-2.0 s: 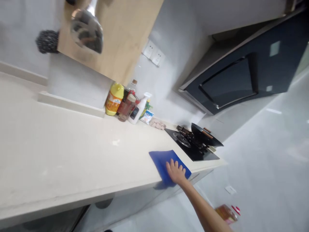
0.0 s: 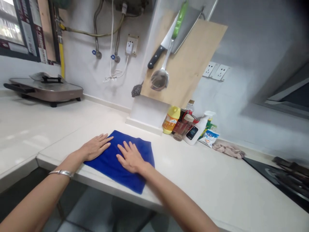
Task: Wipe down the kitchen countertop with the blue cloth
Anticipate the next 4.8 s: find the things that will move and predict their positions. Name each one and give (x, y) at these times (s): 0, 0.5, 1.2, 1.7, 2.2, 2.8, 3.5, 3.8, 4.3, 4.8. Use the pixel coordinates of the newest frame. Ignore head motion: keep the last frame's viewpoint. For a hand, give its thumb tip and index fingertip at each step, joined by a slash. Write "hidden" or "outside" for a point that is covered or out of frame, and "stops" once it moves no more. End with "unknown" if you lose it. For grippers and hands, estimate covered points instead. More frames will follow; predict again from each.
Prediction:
blue cloth: (124, 159) (130, 160) (114, 149) (90, 135) (69, 124) (49, 137) (102, 159) (124, 166) (148, 170) (155, 156)
left hand: (109, 145)/(113, 138) (133, 149)/(131, 140) (131, 149)/(130, 141) unknown
right hand: (117, 156)/(119, 145) (152, 150)/(147, 145) (163, 150)/(158, 145) (160, 153)/(154, 149) (160, 154)/(153, 150) (163, 153)/(157, 150) (167, 149)/(161, 145) (167, 148)/(161, 144) (167, 149)/(162, 145) (173, 146)/(171, 145)

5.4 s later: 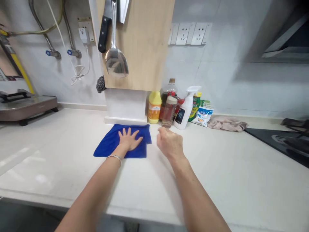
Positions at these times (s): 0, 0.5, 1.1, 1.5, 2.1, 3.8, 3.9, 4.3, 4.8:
blue cloth: (124, 141) (91, 138) (86, 147) (99, 159) hidden (153, 145) (153, 147) (154, 153) (154, 159)
left hand: (143, 138)/(137, 131) (111, 129)/(105, 125) (109, 140)/(101, 133) (125, 152)/(117, 142) unknown
right hand: (161, 134)/(159, 131) (158, 143)/(156, 144) (161, 143)/(159, 143) (159, 143)/(157, 143) (141, 149)/(141, 149) (160, 136)/(157, 133) (162, 136)/(161, 133) (160, 144)/(161, 137) (159, 148)/(162, 139)

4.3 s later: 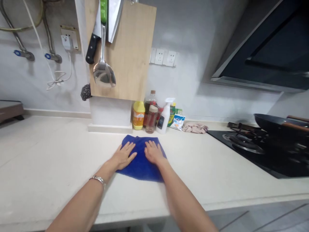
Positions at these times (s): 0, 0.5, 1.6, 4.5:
blue cloth: (141, 158) (141, 163) (139, 163) (181, 137)
left hand: (137, 153)/(137, 145) (131, 149)/(132, 142) (114, 154)/(113, 147) unknown
right hand: (146, 149)/(146, 143) (146, 152)/(147, 144) (126, 164)/(128, 150) (173, 135)/(172, 131)

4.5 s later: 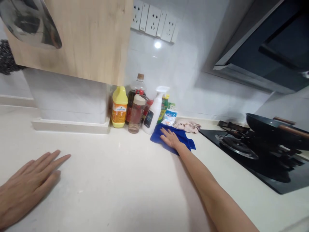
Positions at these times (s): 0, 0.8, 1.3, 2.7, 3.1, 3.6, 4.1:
blue cloth: (171, 138) (161, 173) outside (137, 169) outside (116, 176) (113, 156)
right hand: (161, 136)/(161, 130) (148, 172)/(151, 154) outside/(127, 201) (119, 169)/(129, 150) outside/(94, 197) (105, 172)/(111, 151) (105, 151)/(107, 140)

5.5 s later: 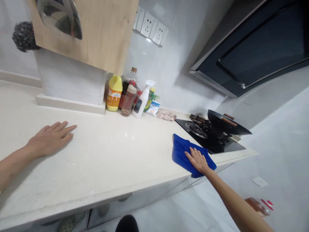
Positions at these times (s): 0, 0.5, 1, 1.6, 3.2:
blue cloth: (192, 156) (159, 167) (111, 174) (52, 151) (42, 189)
right hand: (187, 154)/(188, 148) (151, 168)/(155, 154) (98, 174)/(109, 153) (29, 148)/(52, 130) (29, 200)/(23, 176)

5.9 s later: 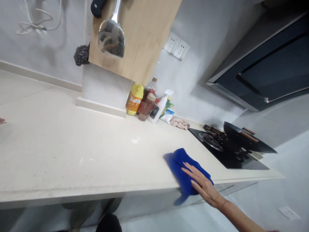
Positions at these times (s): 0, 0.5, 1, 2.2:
blue cloth: (187, 174) (179, 173) (134, 167) (60, 133)
right hand: (190, 181)/(182, 169) (176, 174)/(171, 161) (126, 163)/(120, 149) (42, 132)/(47, 120)

